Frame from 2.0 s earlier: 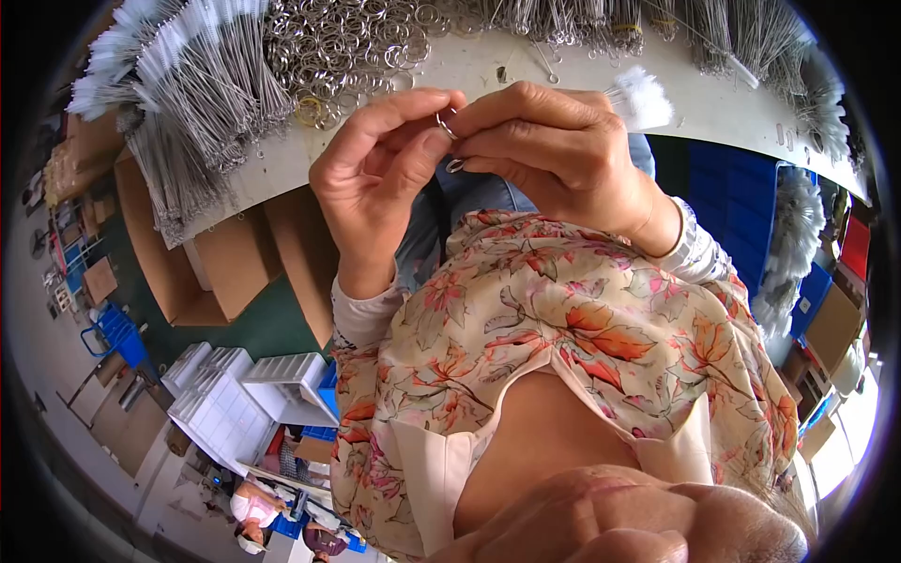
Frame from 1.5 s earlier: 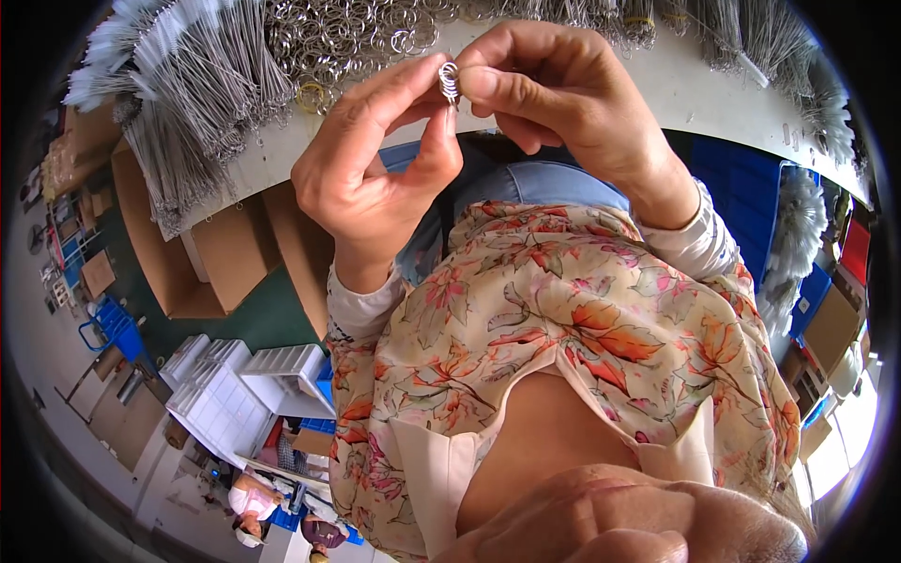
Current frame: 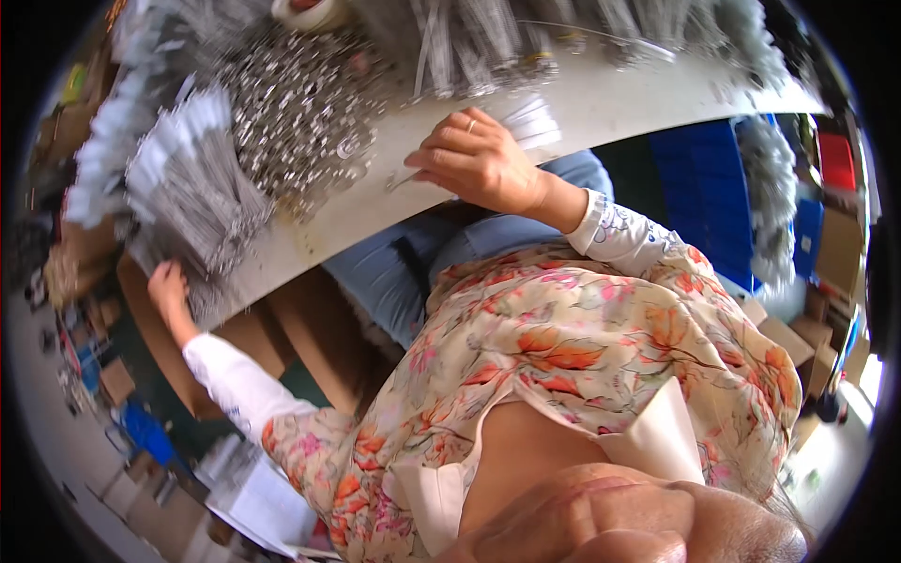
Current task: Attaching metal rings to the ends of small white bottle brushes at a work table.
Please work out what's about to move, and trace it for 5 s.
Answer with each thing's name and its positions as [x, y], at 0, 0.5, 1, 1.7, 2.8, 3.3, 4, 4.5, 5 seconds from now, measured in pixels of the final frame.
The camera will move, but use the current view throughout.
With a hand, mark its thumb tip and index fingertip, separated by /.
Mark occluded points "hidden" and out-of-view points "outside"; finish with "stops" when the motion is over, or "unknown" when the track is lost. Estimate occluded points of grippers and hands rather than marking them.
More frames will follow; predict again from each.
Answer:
bunch of small white bottle brushes: hidden [619, 29] hidden hidden hidden hidden [493, 183] [441, 214] [711, 109]
few thin white bottle brushes: hidden [104, 232] [127, 213] [172, 182] [196, 203] [275, 148] hidden hidden hidden
left hand: [175, 260]/[177, 260] [120, 240]/[121, 236] [184, 180]/[185, 191] [169, 240]/[183, 234] [190, 227]/[208, 207] [275, 164]/[294, 134] [487, 160]/[484, 132] [446, 246]/[419, 174] [393, 187]/[377, 182]
right hand: [432, 174]/[422, 159] [624, 35]/[627, 31] outside outside outside unknown

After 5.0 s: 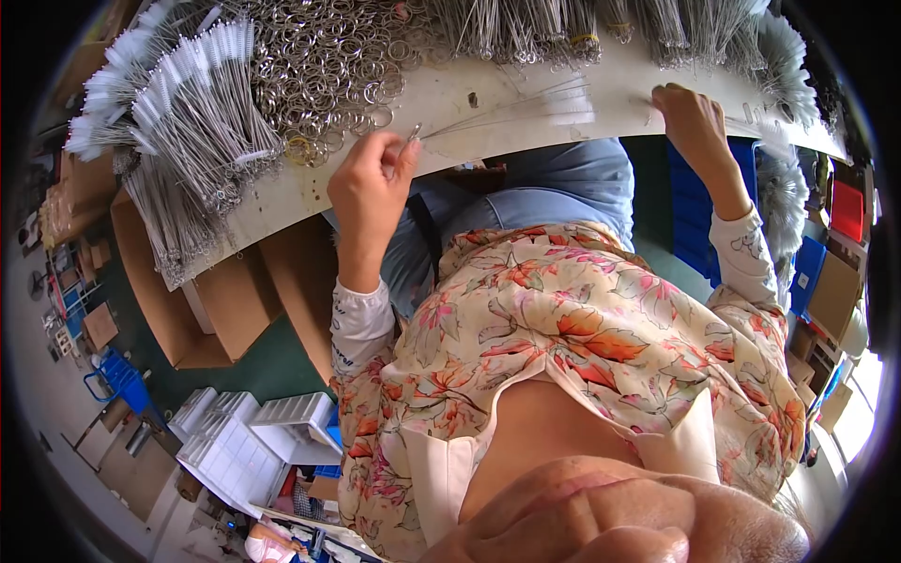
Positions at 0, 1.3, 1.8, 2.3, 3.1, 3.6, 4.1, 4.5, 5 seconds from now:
metal ring: [414, 134] [435, 129] [439, 118] [417, 126] [345, 161] [334, 223] hidden hidden hidden
bunch of small white bottle brushes: [514, 110] [493, 160] [490, 157] [424, 168] [377, 179] [293, 282] [354, 323] [369, 297] hidden
bunch of small white bottle brushes: [739, 124] [478, 129] [450, 135] [448, 133] [430, 182] [294, 280] [354, 323] [369, 297] hidden
left hand: [409, 146]/[392, 139] [426, 144]/[419, 106] [420, 126]/[425, 88] [388, 116]/[410, 111] [314, 143]/[328, 124] [337, 228]/[327, 202] [377, 282]/[376, 279] [396, 313]/[396, 313] [68, 172]/[65, 167]
right hand: [663, 102]/[662, 94] [486, 139]/[476, 152] [458, 136]/[454, 133] [459, 136]/[449, 132] [381, 170]/[373, 154] [356, 177]/[348, 188] [384, 233]/[388, 237] [391, 229]/[394, 235] [409, 128]/[399, 139]

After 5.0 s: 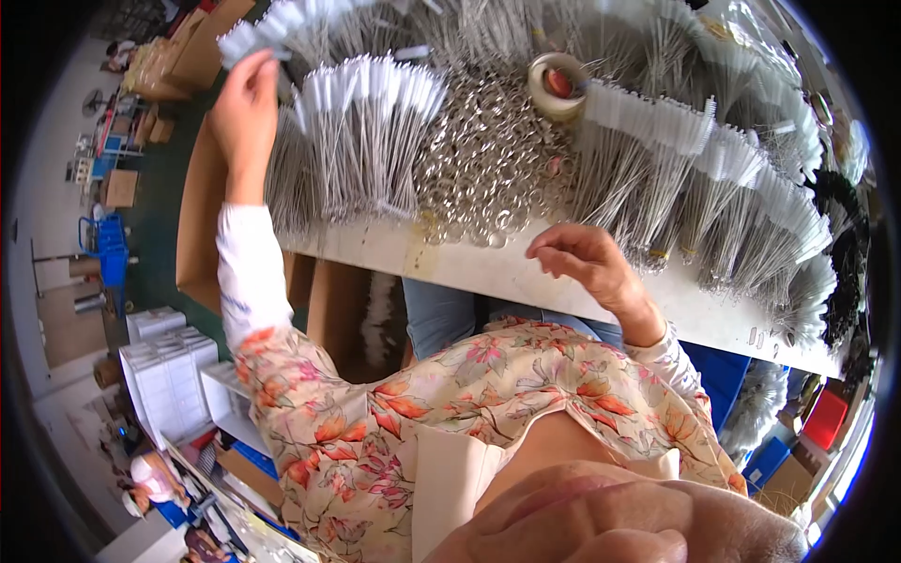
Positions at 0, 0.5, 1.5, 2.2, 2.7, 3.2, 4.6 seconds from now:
bunch of small white bottle brushes: hidden hidden hidden outside outside outside [562, 319]
left hand: [273, 65]/[269, 55] [333, 17]/[318, 23] outside outside outside outside [557, 331]/[560, 314]
right hand: [543, 255]/[531, 256] [717, 70]/[705, 69] [595, 14]/[609, 13] unknown

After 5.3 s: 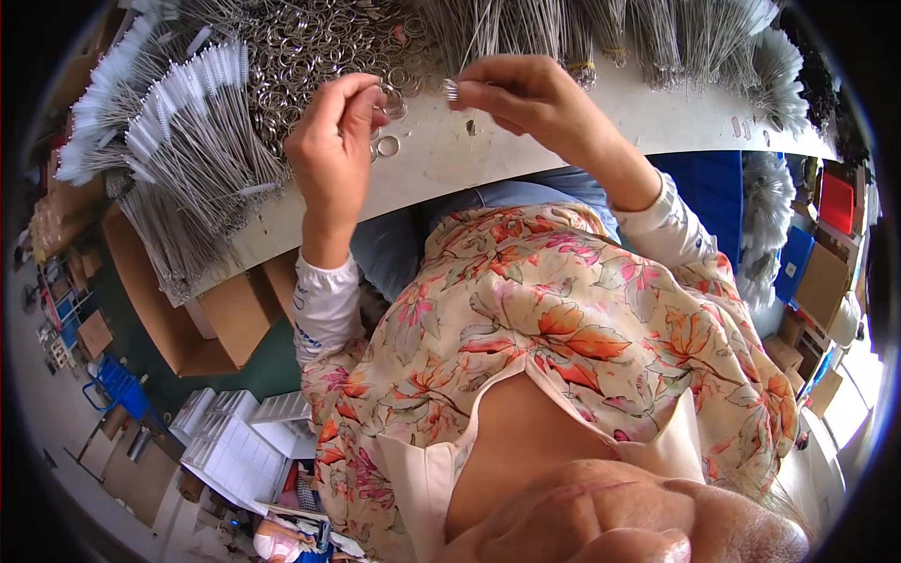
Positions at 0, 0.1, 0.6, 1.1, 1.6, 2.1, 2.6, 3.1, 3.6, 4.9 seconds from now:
bunch of small white bottle brushes: [456, 93] [430, 100] [561, 109] [377, 160] [370, 172] [367, 164] [369, 168] [364, 174] [523, 149] [521, 150]
metal ring: [390, 103] [408, 104] [405, 158] [381, 153] [376, 166] [369, 156] [371, 153] [357, 153] [439, 164] [430, 165]
left hand: [382, 92]/[380, 82] [393, 97]/[393, 82] [397, 164]/[402, 128] [380, 160]/[356, 129] [377, 168]/[358, 141] [369, 156]/[343, 129] [370, 161]/[351, 126] [358, 169]/[338, 128] [168, 226]/[165, 226] [177, 172]/[174, 176]
right hand: [467, 99]/[460, 105] [440, 107]/[434, 115] [451, 180]/[428, 171] [400, 143]/[391, 156] [400, 150]/[397, 165] [389, 144]/[384, 159] [392, 155]/[397, 154] [393, 173]/[390, 168] [474, 159]/[460, 152] [470, 3]/outside

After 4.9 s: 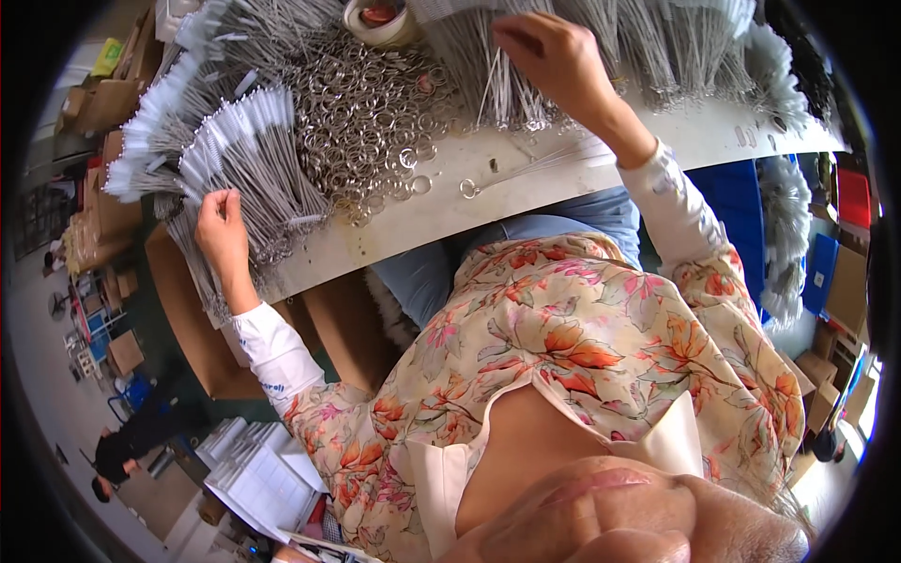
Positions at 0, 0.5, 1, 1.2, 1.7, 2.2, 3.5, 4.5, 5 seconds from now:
bunch of small white bottle brushes: [552, 159] [552, 159] [552, 159] [552, 159] [552, 159] [552, 159] hidden [510, 172] [550, 204]
bunch of small white bottle brushes: hidden hidden outside hidden hidden hidden [567, 157] [609, 174] [488, 200]
few thin white bottle brushes: hidden [158, 222] [361, 176] [311, 184] [315, 144] [335, 127] hidden hidden hidden
left hand: [229, 193]/[225, 198] [188, 221]/[196, 186] [374, 188]/[406, 169] [337, 197]/[360, 171] [337, 163]/[364, 149] [356, 150]/[386, 144] [558, 232]/[437, 53] [462, 184]/[454, 187] [456, 198]/[458, 179]
right hand: [494, 43]/[494, 33] [478, 25]/[494, 21] outside outside [750, 13]/[744, 14] [772, 58]/[772, 60] [491, 164]/[481, 157] [535, 178]/[528, 169] [494, 199]/[487, 204]

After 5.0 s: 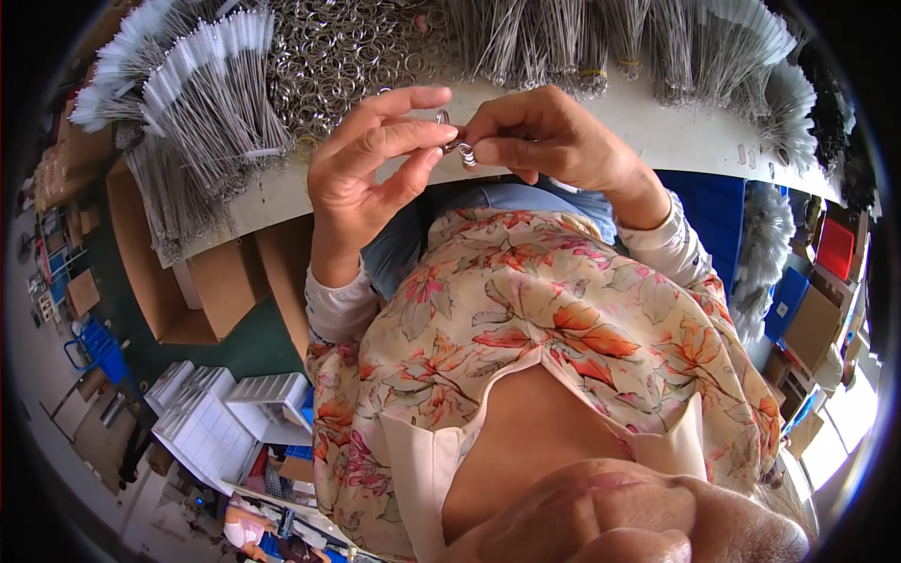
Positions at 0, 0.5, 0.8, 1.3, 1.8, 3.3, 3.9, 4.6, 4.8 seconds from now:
bunch of small white bottle brushes: [542, 172] [516, 163] [487, 150] [467, 154] [458, 157] [347, 290] hidden hidden hidden
metal ring: [443, 124] [440, 114] [452, 98] [431, 86] [421, 104] hidden hidden hidden hidden
bunch of small white bottle brushes: [472, 153] [476, 141] [464, 97] [448, 105] [446, 99] [344, 294] hidden hidden hidden
left hand: [436, 146]/[444, 125] [438, 130]/[422, 85] [439, 112]/[429, 69] [417, 86]/[424, 49] [409, 91]/[419, 82] [366, 249]/[365, 244] [258, 320]/[254, 315] [166, 28]/[162, 39] [148, 25]/[150, 32]
right hand: [479, 154]/[470, 158] [487, 132]/[476, 147] [475, 97]/[459, 99] [464, 107]/[455, 97] [457, 101]/[444, 96] unknown

